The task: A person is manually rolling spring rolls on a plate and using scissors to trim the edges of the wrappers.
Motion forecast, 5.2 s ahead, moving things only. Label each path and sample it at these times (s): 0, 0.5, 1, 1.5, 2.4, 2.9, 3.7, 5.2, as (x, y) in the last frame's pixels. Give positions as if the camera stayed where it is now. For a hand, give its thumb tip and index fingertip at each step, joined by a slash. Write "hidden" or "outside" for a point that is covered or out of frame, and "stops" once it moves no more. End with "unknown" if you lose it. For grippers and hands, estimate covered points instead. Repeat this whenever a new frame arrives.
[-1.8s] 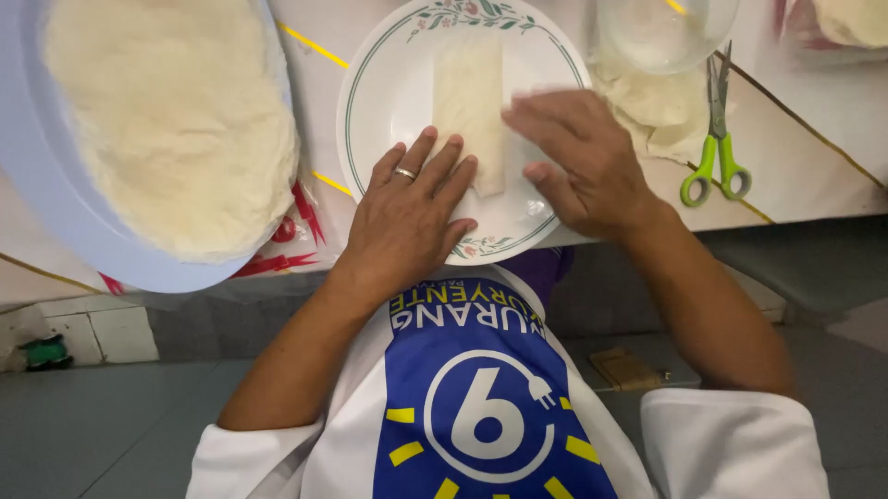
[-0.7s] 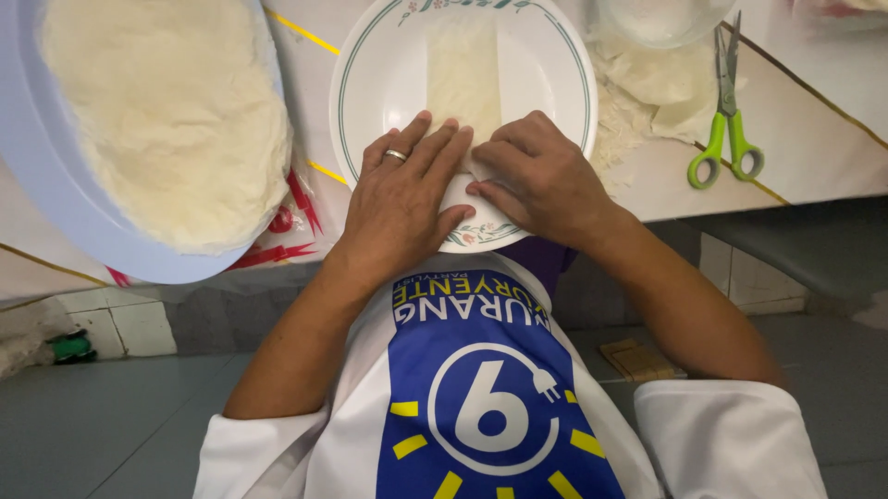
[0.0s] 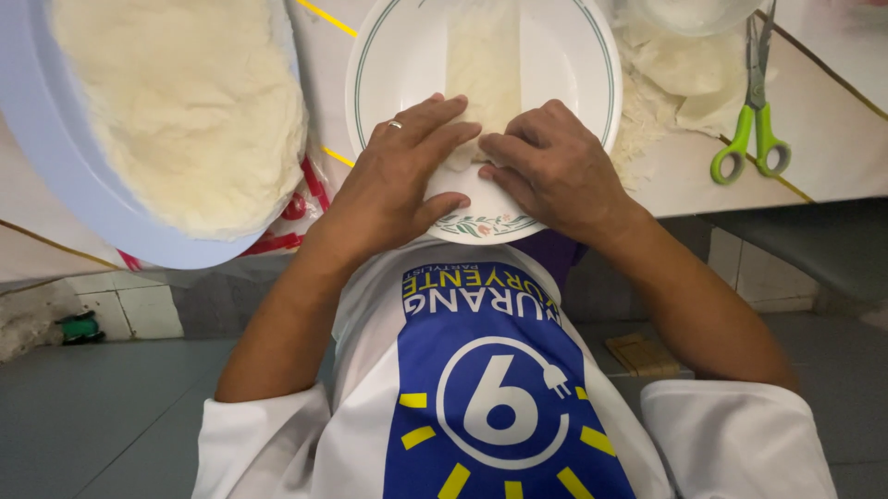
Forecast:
spring roll in pale wrapper: (483, 89) (482, 85) (481, 83) (480, 83) (481, 80) (481, 79) (481, 76) (482, 70)
left hand: (463, 203)/(474, 131) (462, 163)/(468, 148) (462, 159)/(470, 147) (466, 157)/(471, 139) (465, 153)/(463, 147) (473, 141)/(458, 142) (456, 147)/(466, 116) (470, 124)/(464, 127)
right hand: (481, 165)/(491, 145) (489, 156)/(483, 144) (494, 160)/(487, 145) (495, 152)/(488, 143) (499, 156)/(500, 141) (498, 153)/(501, 138) (496, 139)/(495, 127) (511, 138)/(517, 114)

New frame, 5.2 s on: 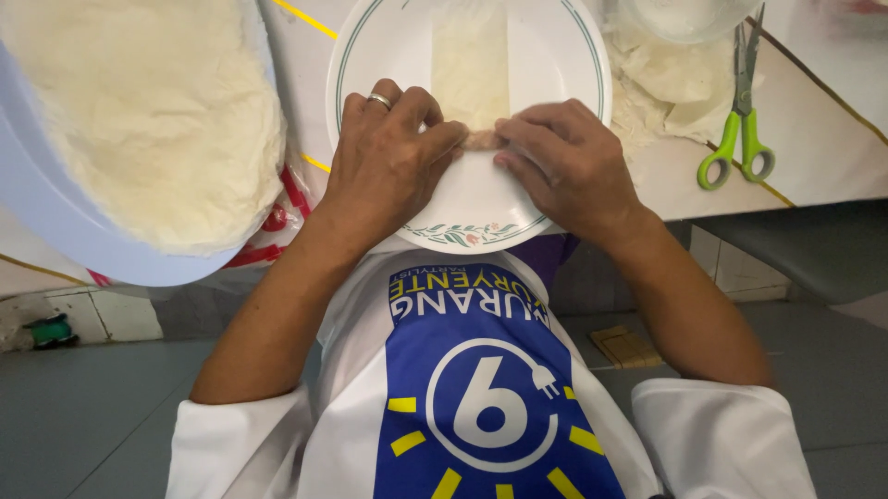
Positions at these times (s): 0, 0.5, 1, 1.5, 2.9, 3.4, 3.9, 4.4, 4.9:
left hand: (457, 134)/(451, 138) (458, 136)/(455, 133) (434, 147)/(428, 141) (442, 141)/(437, 137) (447, 135)/(455, 125) (439, 128)/(454, 127) (451, 133)/(459, 123) (449, 132)/(457, 125) (449, 142)/(460, 111)
right hand: (499, 149)/(505, 125) (490, 143)/(491, 126) (490, 143)/(491, 126) (490, 143)/(491, 127) (483, 139)/(482, 119) (496, 149)/(504, 115) (502, 142)/(498, 126) (497, 133)/(494, 124) (492, 129)/(485, 120)

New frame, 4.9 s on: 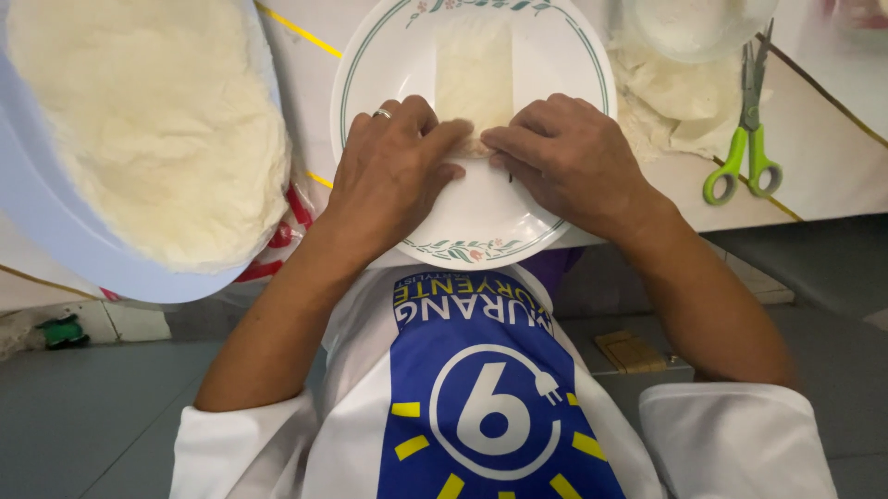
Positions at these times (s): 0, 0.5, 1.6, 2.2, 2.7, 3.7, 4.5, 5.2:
left hand: (453, 160)/(465, 130) (443, 150)/(440, 143) (455, 139)/(456, 133) (455, 147)/(461, 118) (448, 117)/(453, 123) (450, 125)/(452, 120) (443, 129)/(443, 122) (459, 130)/(459, 120)
right hand: (497, 147)/(490, 138) (497, 147)/(492, 135) (505, 150)/(509, 127) (504, 135)/(496, 126) (495, 143)/(497, 112) (481, 145)/(487, 105) (485, 134)/(481, 117) (499, 141)/(506, 117)

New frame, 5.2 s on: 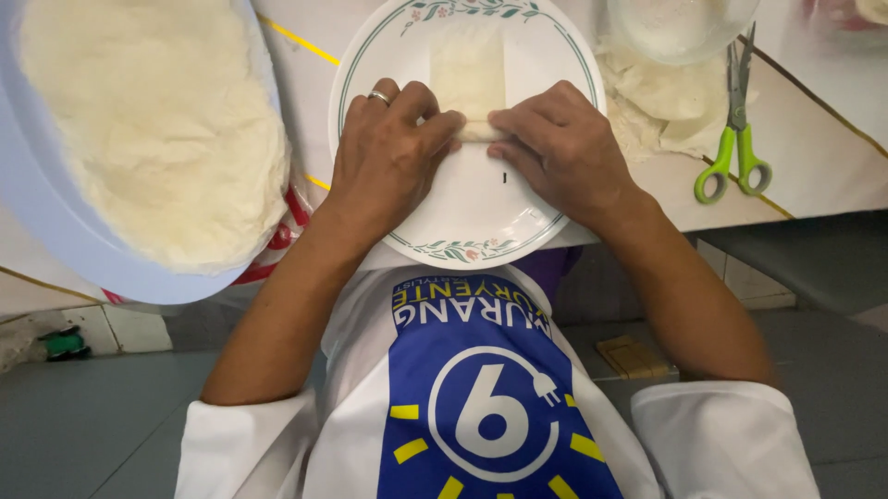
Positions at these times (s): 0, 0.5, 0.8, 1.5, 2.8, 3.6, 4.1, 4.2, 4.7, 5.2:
left hand: (453, 132)/(453, 121) (454, 130)/(451, 123) (446, 145)/(450, 103) (443, 139)/(453, 116) (453, 142)/(450, 109) (454, 124)/(448, 117) (453, 125)/(447, 112) (453, 128)/(450, 100) (450, 119)/(451, 102) (452, 107)/(457, 101)
right hand: (492, 142)/(498, 118) (483, 142)/(485, 114) (482, 138)/(482, 118) (483, 132)/(480, 116) (498, 130)/(496, 114) (487, 146)/(497, 91) (490, 127)/(491, 107) (490, 124)/(490, 104) (488, 136)/(491, 93) (498, 127)/(493, 79)

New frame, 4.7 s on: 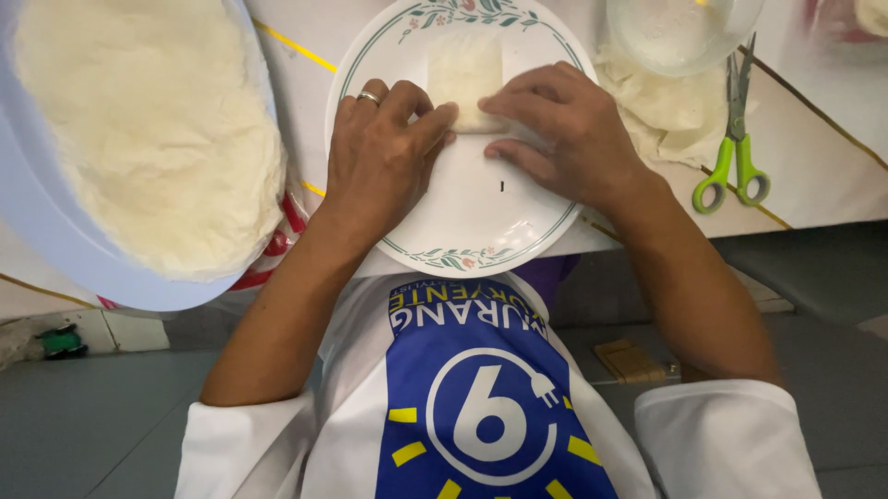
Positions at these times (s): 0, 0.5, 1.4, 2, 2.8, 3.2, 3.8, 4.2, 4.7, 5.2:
spring roll in pale wrapper: (465, 87) (466, 84) (465, 85) (463, 81) (463, 81) (463, 77) (465, 76) (467, 71) (468, 66) (467, 63)
left hand: (447, 128)/(448, 112) (449, 117)/(453, 111) (450, 120)/(451, 112) (447, 115)/(447, 106) (445, 112)/(439, 103) (446, 108)/(447, 98) (444, 114)/(451, 72) (448, 92)/(446, 85) (445, 86)/(446, 76) (443, 75)/(443, 69)
right hand: (485, 146)/(488, 104) (495, 137)/(490, 90) (494, 155)/(482, 67) (485, 122)/(488, 110) (481, 120)/(483, 97) (484, 133)/(485, 69) (478, 102)/(481, 91) (488, 109)/(495, 57) (483, 93)/(490, 77) (480, 84)/(488, 70)

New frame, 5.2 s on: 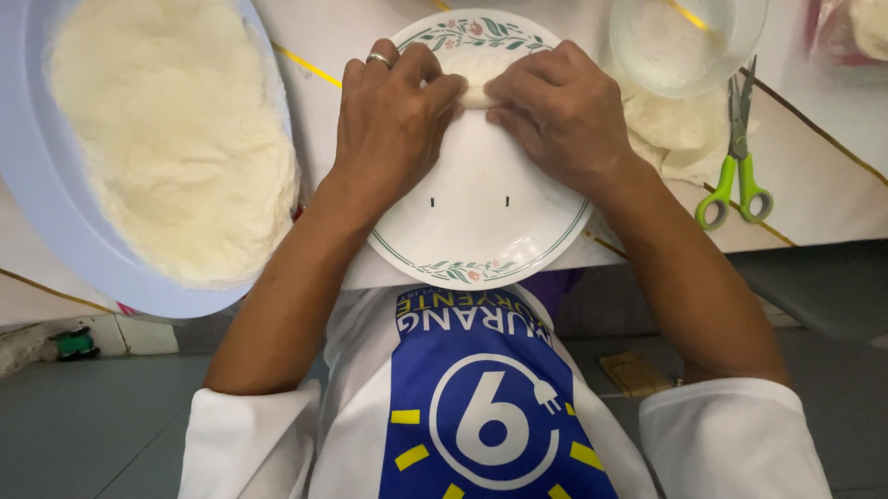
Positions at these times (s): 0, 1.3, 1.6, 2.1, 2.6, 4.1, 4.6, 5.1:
spring roll in pale wrapper: (475, 83) (469, 117) (469, 113) (471, 103) (474, 98) (487, 118) (481, 149) (479, 162)
left hand: (451, 94)/(452, 88) (458, 120)/(435, 121) (459, 127)/(454, 105) (464, 114)/(451, 96) (465, 110)/(450, 96) (476, 132)/(479, 112) (474, 170)/(489, 142) (478, 190)/(471, 126)
right hand: (487, 103)/(495, 90) (484, 115)/(488, 114) (484, 111)/(485, 104) (480, 113)/(487, 91) (483, 104)/(488, 85) (482, 139)/(488, 94) (478, 160)/(494, 100) (471, 178)/(509, 125)

